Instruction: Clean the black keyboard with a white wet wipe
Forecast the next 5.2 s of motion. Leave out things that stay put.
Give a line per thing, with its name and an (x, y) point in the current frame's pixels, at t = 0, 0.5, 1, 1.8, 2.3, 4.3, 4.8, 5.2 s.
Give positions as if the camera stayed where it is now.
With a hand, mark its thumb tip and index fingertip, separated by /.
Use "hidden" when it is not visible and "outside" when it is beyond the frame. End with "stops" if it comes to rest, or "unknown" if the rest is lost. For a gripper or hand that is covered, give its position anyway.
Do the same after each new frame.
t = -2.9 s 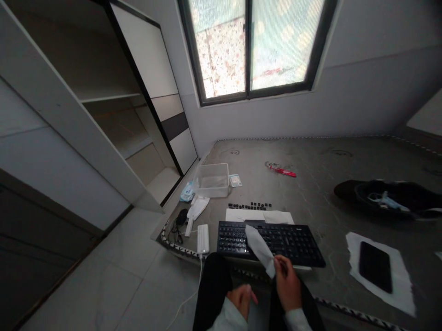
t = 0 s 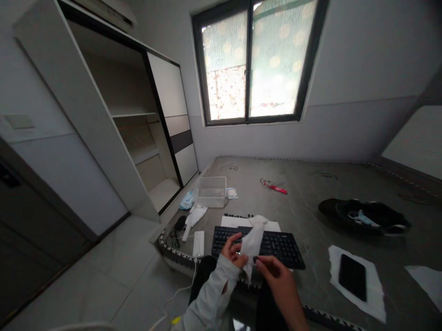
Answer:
white wet wipe: (252, 243) (290, 281) (288, 282) (262, 277) (268, 280) (278, 276) (273, 277) (268, 274)
left hand: (250, 256)/(239, 236) (274, 293)/(272, 272) (283, 293)/(280, 286) (264, 274)/(260, 272) (266, 269)/(269, 278) (270, 276)/(268, 285) (272, 277)/(264, 283) (268, 275)/(263, 281)
right hand: (257, 261)/(256, 262) (273, 295)/(271, 294) (277, 297)/(274, 292) (272, 288)/(265, 279) (277, 294)/(273, 278) (276, 292)/(271, 281) (273, 291)/(270, 280) (269, 288)/(268, 276)

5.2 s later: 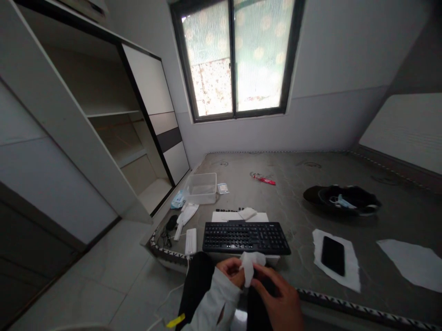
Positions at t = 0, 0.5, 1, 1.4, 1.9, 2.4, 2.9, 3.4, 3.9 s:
white wet wipe: (251, 264) (241, 258) (232, 270) (222, 272) stops
black keycap: hidden (248, 267) (244, 253) (233, 238) (230, 233) (230, 233) (229, 232) (229, 234) hidden
left hand: (249, 265)/(247, 271) (234, 258)/(235, 263) (227, 265)/(226, 276) (218, 267)/(218, 278) (219, 265)/(218, 278) (215, 266)/(217, 279) stops
right hand: (251, 277)/(250, 265) (244, 269)/(249, 265) (241, 254)/(247, 252) (233, 239)/(234, 238) (230, 232)/(230, 233) stops

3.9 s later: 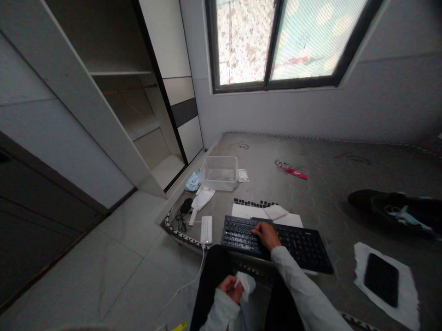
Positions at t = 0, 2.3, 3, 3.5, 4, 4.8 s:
white wet wipe: (246, 284) hidden hidden (270, 277) outside (281, 312)
black keycap: hidden hidden (264, 200) (293, 271) outside (310, 309)
right hand: (254, 230)/(256, 233) (264, 196)/(261, 197) (256, 201)/(257, 202) (298, 281)/(296, 275) outside/(311, 330) (312, 317)/(315, 314)

